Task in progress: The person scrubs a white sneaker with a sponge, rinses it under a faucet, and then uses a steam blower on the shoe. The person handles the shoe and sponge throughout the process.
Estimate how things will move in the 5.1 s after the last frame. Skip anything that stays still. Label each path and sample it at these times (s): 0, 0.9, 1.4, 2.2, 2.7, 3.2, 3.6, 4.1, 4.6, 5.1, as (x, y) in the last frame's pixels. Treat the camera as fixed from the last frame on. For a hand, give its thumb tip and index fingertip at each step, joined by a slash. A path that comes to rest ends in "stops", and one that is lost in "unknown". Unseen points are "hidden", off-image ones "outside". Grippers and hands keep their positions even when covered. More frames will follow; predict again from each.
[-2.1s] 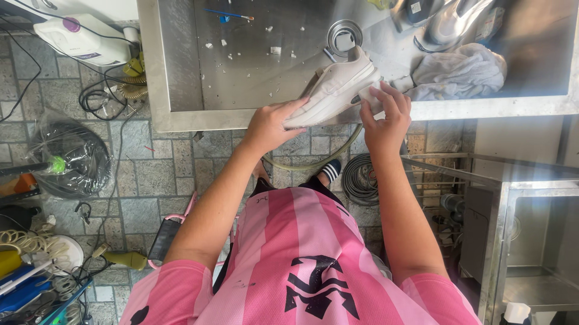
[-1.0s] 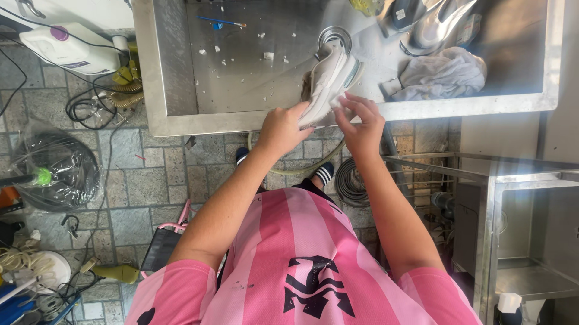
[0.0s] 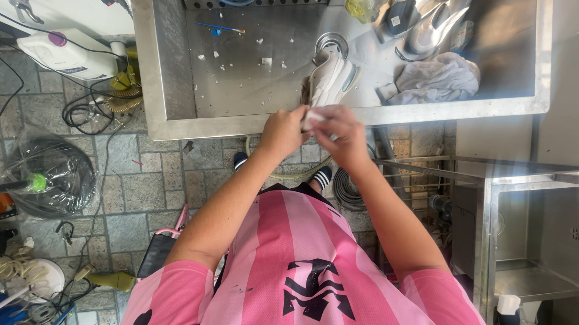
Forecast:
white sneaker: (329, 83) (319, 92) (319, 92) (316, 88) (323, 87) (330, 91) (335, 86) (339, 100) (319, 99) (324, 98)
small white sponge: (313, 118) (333, 109) (319, 120) (319, 105) (321, 112) (350, 108) (359, 107) (355, 117) (311, 135) (369, 101)
left hand: (311, 133)/(309, 108) (319, 134)/(314, 114) (316, 130)/(311, 113) (316, 124)/(311, 111) (318, 133)/(318, 112) (335, 129)/(335, 104) (345, 128)/(348, 108) (315, 148)/(329, 126) (293, 146)/(298, 99) (277, 135)/(306, 105)
right hand: (317, 131)/(315, 121) (328, 118)/(332, 113) (318, 126)/(323, 123) (317, 113)/(322, 112) (323, 125)/(326, 116) (347, 117)/(354, 110) (358, 116)/(364, 110) (353, 124)/(359, 120) (305, 149)/(309, 136) (360, 102)/(369, 93)

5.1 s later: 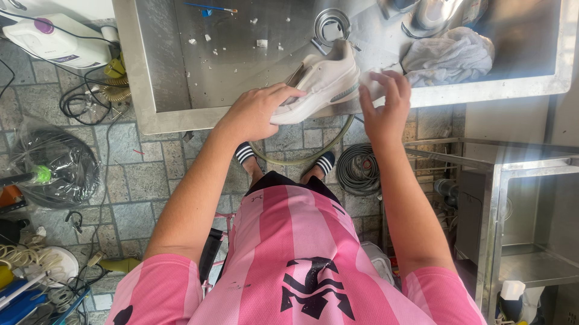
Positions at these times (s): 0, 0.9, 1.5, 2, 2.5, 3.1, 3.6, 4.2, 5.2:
white sneaker: (321, 84) (320, 78) (320, 87) (322, 84) (325, 87) (326, 108) (382, 82) (383, 36) outside
small white sponge: (371, 85) (313, 94) (369, 78) (310, 114) (374, 82) (357, 109) (420, 94) (440, 86) (461, 91)
left hand: (272, 125)/(302, 92) (271, 128)/(289, 101) (276, 129)/(292, 95) (278, 130)/(305, 89) (279, 141)/(296, 73) (348, 104)/(344, 105) (356, 96)/(363, 81) (374, 64)/(377, 27) outside
right hand: (361, 87)/(371, 77) (311, 103)/(315, 93) (369, 74)/(373, 71) (301, 122)/(309, 109) (371, 88)/(381, 74) (357, 121)/(365, 106) (423, 110)/(420, 82) (436, 93)/(453, 72) (404, 9)/outside

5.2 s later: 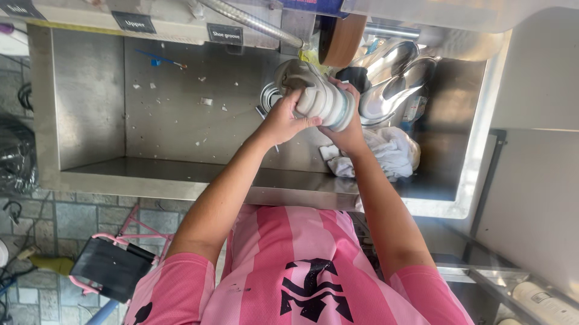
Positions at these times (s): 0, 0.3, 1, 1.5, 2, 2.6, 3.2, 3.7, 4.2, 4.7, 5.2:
white sneaker: (318, 97) (324, 84) (309, 105) (310, 114) (313, 113) (330, 115) (314, 152) (330, 147) (344, 121) (341, 105) (346, 119)
left hand: (321, 122)/(317, 92) (321, 95)/(315, 71) (313, 82)/(309, 69) (314, 79)/(311, 65) (310, 95)/(310, 75) (317, 123)/(322, 104) (300, 136)/(302, 131) (344, 117)/(350, 122) (314, 87)/(307, 72) (309, 51)/(325, 63) (309, 78)/(323, 70)
right hand: (313, 125)/(340, 84) (319, 109)/(339, 66) (327, 103)/(325, 86) (331, 93)/(323, 85) (328, 106)/(327, 87) (328, 143)/(352, 99) (335, 176)/(371, 127) (352, 183)/(344, 139) (343, 151)/(349, 122) (338, 100)/(337, 91) (340, 149)/(352, 117)

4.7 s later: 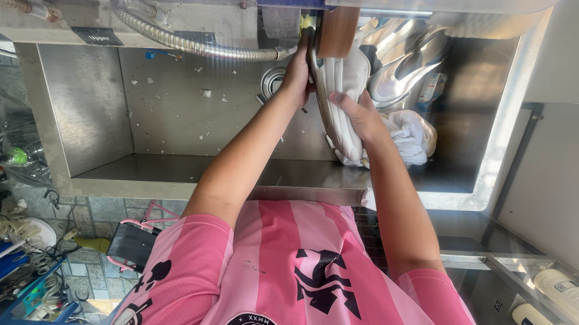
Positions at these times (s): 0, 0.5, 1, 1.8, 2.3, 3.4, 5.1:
white sneaker: (342, 95) (347, 112) (355, 141) (319, 148) (326, 162) (278, 173) (329, 235)
left hand: (305, 33)/(326, 43) (304, 68)/(321, 55) (321, 156)/(327, 92) (293, 164)/(293, 106) (285, 170)/(290, 133) (223, 140)/(242, 109) outside
right hand: (335, 95)/(337, 79) (340, 147)/(354, 109) (333, 184)/(346, 142) (340, 172)/(352, 147) (353, 170)/(353, 133) (301, 223)/(326, 175) (319, 278)/(343, 277)

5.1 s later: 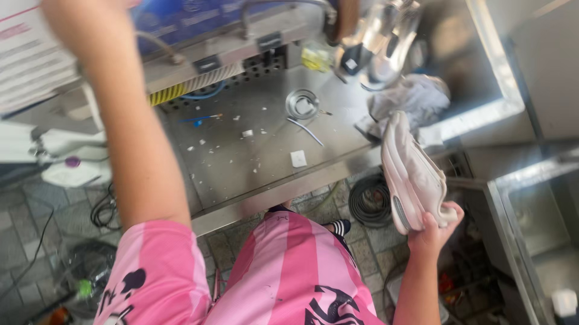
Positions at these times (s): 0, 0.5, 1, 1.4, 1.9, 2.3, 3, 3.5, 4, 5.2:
white sneaker: (412, 176) (465, 247) (505, 286) (529, 254) (528, 218) (543, 224) (530, 309) outside outside outside
sneaker with blue-grey sole: (360, 38) (360, 38) (360, 38) (363, 29) (369, 29) (376, 51) (457, 32) (533, 186) (518, 198) (528, 189)
sneaker with blue-grey sole: (391, 45) (391, 45) (391, 45) (387, 50) (387, 47) (402, 69) (487, 67) (553, 216) (520, 226) (526, 223)
left hand: outside (254, 57)/(250, 56) (369, 73)/(366, 67) (379, 46)/(365, 36) (372, 39)/(367, 40) (378, 42)/(378, 45) (487, 94)/(482, 92) (539, 200)/(530, 199) (538, 206)/(526, 207) (502, 218)/(526, 210)
right hand: (427, 216)/(448, 206) (464, 284)/(479, 285) (495, 316)/outside (518, 276)/(523, 282) (526, 242)/(531, 248) (533, 244)/(538, 248) outside outside outside outside

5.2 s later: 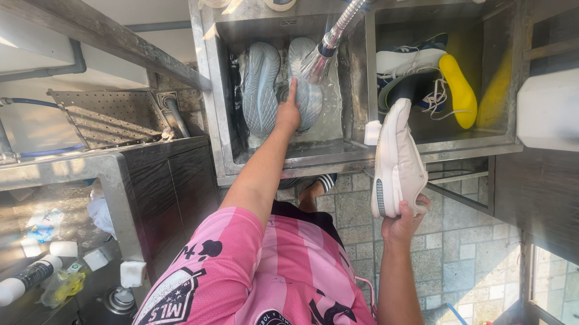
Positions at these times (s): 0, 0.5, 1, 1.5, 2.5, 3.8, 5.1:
white sneaker: (398, 162) (396, 161) (395, 160) (396, 163) (216, 151) (286, 151) (451, 146)
sneaker with blue-grey sole: (261, 88) (261, 88) (256, 88) (259, 81) (259, 81) (259, 81) (290, 85)
sneaker with blue-grey sole: (306, 85) (307, 86) (308, 91) (317, 91) (324, 79) stops
left hand: (297, 105)/(292, 79) (298, 108)/(294, 82) (302, 115)/(294, 84) (315, 120)/(320, 96) outside outside (303, 103)/(266, 74)
right hand: (403, 203)/(419, 196) (401, 202)/(417, 194) (400, 202)/(417, 195) (400, 206)/(418, 198) (253, 169)/(253, 138) (311, 184)/(331, 160) (440, 181)/(472, 179)

